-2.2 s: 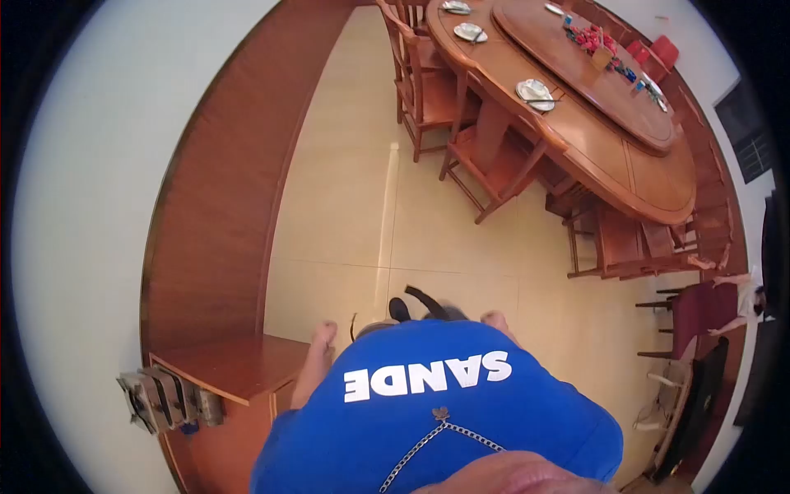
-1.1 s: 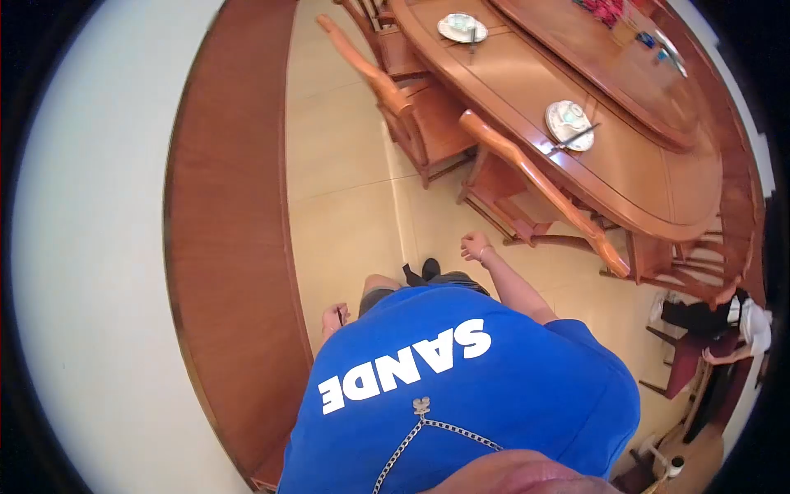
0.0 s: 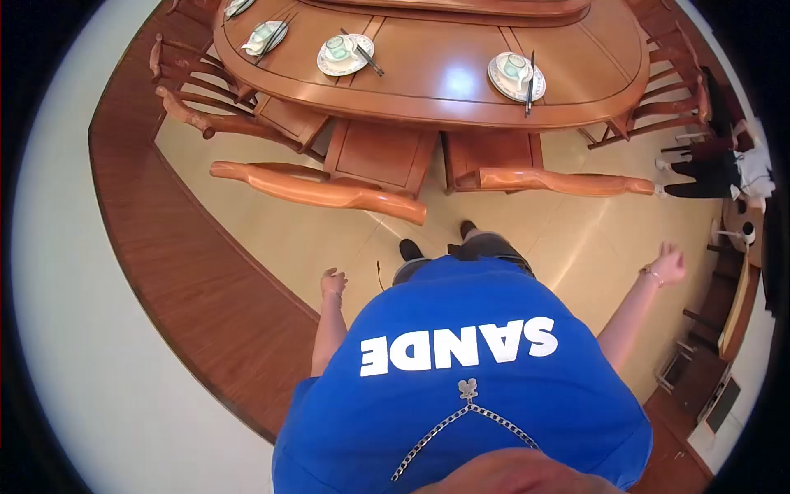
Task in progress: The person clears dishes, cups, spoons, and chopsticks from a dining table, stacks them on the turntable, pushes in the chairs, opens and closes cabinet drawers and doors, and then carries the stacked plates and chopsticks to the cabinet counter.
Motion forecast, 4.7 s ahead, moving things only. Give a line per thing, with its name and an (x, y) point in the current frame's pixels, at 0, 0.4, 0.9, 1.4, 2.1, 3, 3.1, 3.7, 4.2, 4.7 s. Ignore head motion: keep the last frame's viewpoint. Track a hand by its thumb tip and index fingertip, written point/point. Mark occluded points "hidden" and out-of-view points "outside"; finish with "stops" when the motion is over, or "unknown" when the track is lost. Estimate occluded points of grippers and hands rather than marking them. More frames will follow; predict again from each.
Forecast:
pair of black chopsticks: (531, 84) (531, 84) (531, 84) (531, 84) (531, 84) (530, 81) (534, 82) (544, 68) (532, 67) (550, 69)
white ceramic spoon: hidden hidden hidden hidden (515, 80) (515, 80) (515, 80) (515, 80) (516, 79) (534, 69)
left hand: (343, 273)/(337, 268) (386, 283)/(379, 279) (407, 300)/(401, 299) (416, 305)/(407, 304) (415, 302)/(411, 301) (418, 301)/(411, 300) (419, 302)/(412, 300) (413, 299)/(407, 298) (367, 300)/(359, 300) (318, 179)/(308, 173)
right hand: (672, 245)/(677, 248) (613, 92)/(613, 91) (530, 89)/(535, 92) (531, 90)/(537, 94) (536, 93)/(538, 97) (528, 90)/(541, 89) (531, 92)/(541, 88) (534, 74)/(540, 79) (514, 77)/(520, 81) (529, 72)/(538, 76)

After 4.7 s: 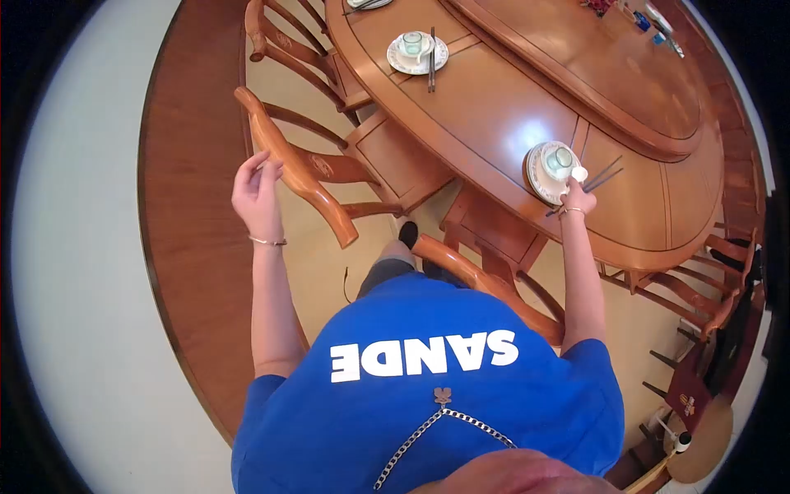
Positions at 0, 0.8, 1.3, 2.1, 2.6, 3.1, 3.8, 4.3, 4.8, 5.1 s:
pair of black chopsticks: (590, 186) (491, 99) (455, 62) (498, 95) (596, 151) (581, 150) (548, 32) (544, 77) (501, 107) (494, 110)
white ceramic spoon: (578, 177) (481, 103) (449, 56) (485, 82) (587, 137) (574, 135) (537, 19) (528, 57) (500, 95) (494, 95)
white ceramic spoon: (422, 53) (421, 50) (428, 46) (484, 79) (587, 136) (574, 134) (532, 18) (527, 59) (489, 98) (483, 98)
small clear glass cup: (559, 161) (559, 161) (559, 161) (559, 161) (562, 158) (570, 153) (533, 38) stops
small clear glass cup: (412, 44) (412, 44) (412, 44) (415, 39) (457, 43) (512, 32) (523, 25) (519, 19) stops
left hand: (270, 164)/(268, 154) (420, 54)/(418, 64) (427, 59)/(425, 65) (421, 43)/(408, 23) (463, 49)/(457, 30) (517, 39)/(509, 23) (523, 34)/(517, 19) (463, 44)/(458, 32) (394, 81)/(394, 79) (391, 83)/(390, 86)
right hand: (567, 177)/(573, 185) (479, 93)/(478, 102) (444, 59)/(441, 67) (488, 93)/(485, 103) (567, 147)/(581, 152) (560, 148)/(570, 148) (527, 34)/(541, 40) (521, 78)/(533, 90) (489, 119)/(501, 123) (483, 120)/(495, 124)

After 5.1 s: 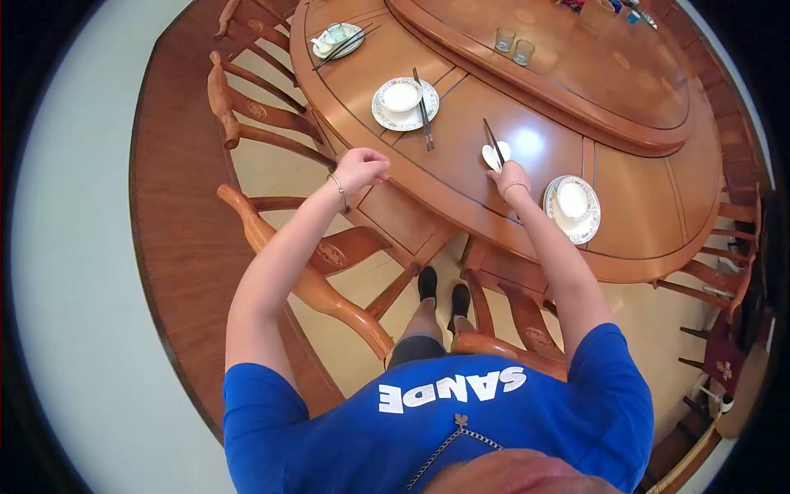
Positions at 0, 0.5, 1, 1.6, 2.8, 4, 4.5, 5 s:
pair of black chopsticks: (500, 157) (501, 144) (424, 104) (458, 108) (544, 134) (600, 125) (572, 69) (448, 105)
pair of black chopsticks: (422, 109) (422, 109) (408, 110) (437, 108) (534, 132) (595, 122) (566, 66) (441, 102)
small white bowl: (571, 200) (571, 200) (571, 200) (571, 200) (571, 200) (577, 118) (550, 64) (552, 65)
small white bowl: (401, 96) (401, 96) (401, 96) (401, 96) (511, 138) (578, 116) (551, 62) (552, 64)
left hand: (388, 164)/(387, 164) (362, 154)/(368, 154) (340, 147)/(342, 144) (336, 146)/(336, 146) (345, 151)/(343, 149) (352, 157)/(348, 153) (346, 153)/(344, 147) (345, 155)/(342, 147)
right hand: (491, 173)/(504, 174) (489, 161)/(506, 157) (413, 118)/(435, 110) (442, 125)/(441, 125) (526, 146)/(533, 153) (583, 132)/(584, 137) (556, 73)/(558, 77) (429, 108)/(443, 119)

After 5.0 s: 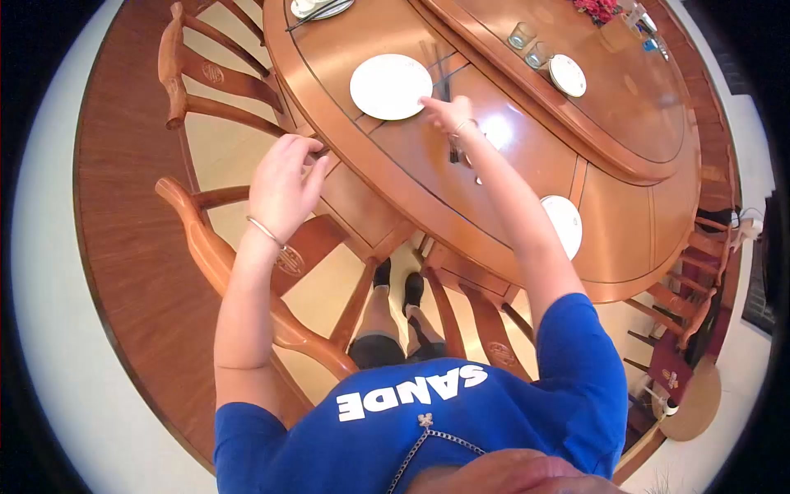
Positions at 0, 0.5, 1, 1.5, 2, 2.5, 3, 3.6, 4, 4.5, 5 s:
pair of black chopsticks: (447, 99) (427, 93) (604, 238) (596, 260) (585, 249) (592, 243) (595, 233) (638, 192) (636, 163) (635, 143) (637, 139)
pair of black chopsticks: (447, 99) (427, 93) (604, 238) (596, 260) (585, 249) (592, 243) (595, 233) (638, 192) (636, 163) (635, 143) (637, 139)
stack of white patterned plates: (559, 228) (559, 228) (559, 228) (559, 228) (559, 228) (552, 230) (557, 231) (615, 166) (624, 134) (617, 126) (620, 126)
white patterned plate: (391, 86) (385, 86) (560, 210) (566, 245) (564, 240) (565, 237) (570, 237) (626, 171) (630, 136) (622, 125) (624, 124)
left hand: (320, 159)/(317, 148) (308, 161)/(303, 151) (337, 185)/(333, 171) (426, 237)/(422, 224) (453, 289)/(448, 278) (425, 300)/(422, 288) (408, 302)/(405, 288) (402, 313)/(395, 299) (386, 315)/(379, 305) (371, 316)/(366, 306) (364, 315)/(358, 306)
right hand: (424, 99)/(437, 113) (404, 96)/(412, 100) (577, 228)/(581, 240) (573, 254)/(574, 264) (569, 246)/(571, 256) (567, 238)/(567, 238) (570, 235)/(570, 227) (613, 175)/(614, 174) (616, 139)/(617, 145) (610, 126)/(608, 138) (628, 135)/(624, 144)

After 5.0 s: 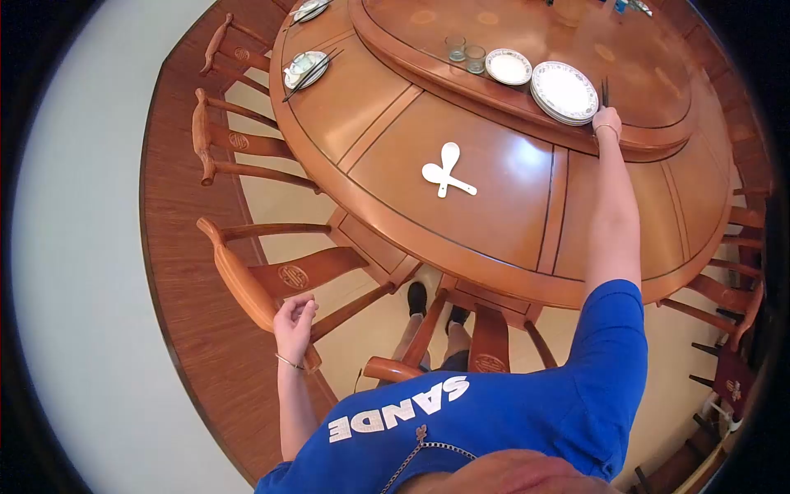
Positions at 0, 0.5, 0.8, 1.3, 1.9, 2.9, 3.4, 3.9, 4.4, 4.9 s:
pair of black chopsticks: (605, 101) (606, 115) (606, 124) stops
pair of black chopsticks: (605, 101) (606, 115) (606, 124) stops
white ceramic spoon: (448, 165) (448, 165) (448, 165) (448, 175) (624, 109) (610, 103) (621, 91) stops
white ceramic spoon: (444, 178) (444, 178) (444, 178) (441, 178) (624, 109) (604, 105) (620, 91) stops
left hand: (311, 303)/(312, 298) (357, 266)/(357, 259) (425, 188)/(412, 184) (438, 172)/(439, 172) (431, 225)/(446, 228) (349, 312)/(363, 307) (219, 371)/(223, 362) (188, 349)/(189, 342) (170, 276)/(172, 270) (158, 209)/(161, 205)
right hand: (600, 103)/(603, 116) (599, 115)/(607, 112) (491, 135)/(503, 131) (459, 175)/(463, 171) (616, 112)/(623, 113) (602, 118)/(609, 113) (326, 240)/(323, 212) (268, 316)/(264, 275) (239, 248)/(251, 219) (201, 202)/(212, 183)

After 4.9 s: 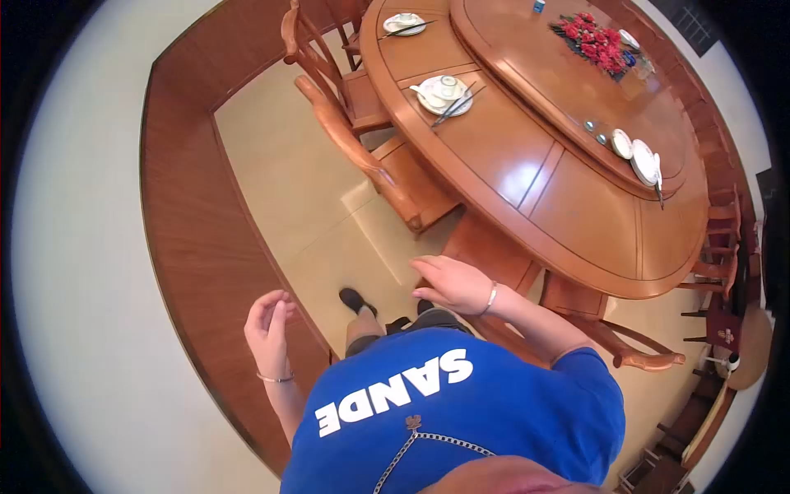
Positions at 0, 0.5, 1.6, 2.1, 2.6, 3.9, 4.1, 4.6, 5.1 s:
pair of black chopsticks: (457, 105) (457, 105) (462, 101) (458, 74) (482, 42) outside outside (496, 22) (412, 24)
small clear glass cup: (447, 85) (447, 85) (447, 85) (441, 68) (464, 46) (489, 35) stops
small clear glass cup: (404, 19) (404, 19) (404, 19) (404, 19) (404, 19) (401, 5) outside (483, 30) (472, 20)
left hand: (281, 303)/(280, 293) (195, 187)/(198, 181) (249, 65)/(252, 66) (302, 42)/(306, 42) (292, 44)/(295, 45) (305, 29)/(311, 18) (301, 27)/(306, 18) (309, 25)/(315, 16) (307, 25)/(313, 16)
right hand: (418, 294)/(417, 263) (335, 171)/(340, 162) (447, 110)/(453, 114) (440, 74)/(455, 81) (461, 47)/(477, 52) (402, 7)/(413, 5) outside (485, 29)/(496, 33) (394, 25)/(405, 34)

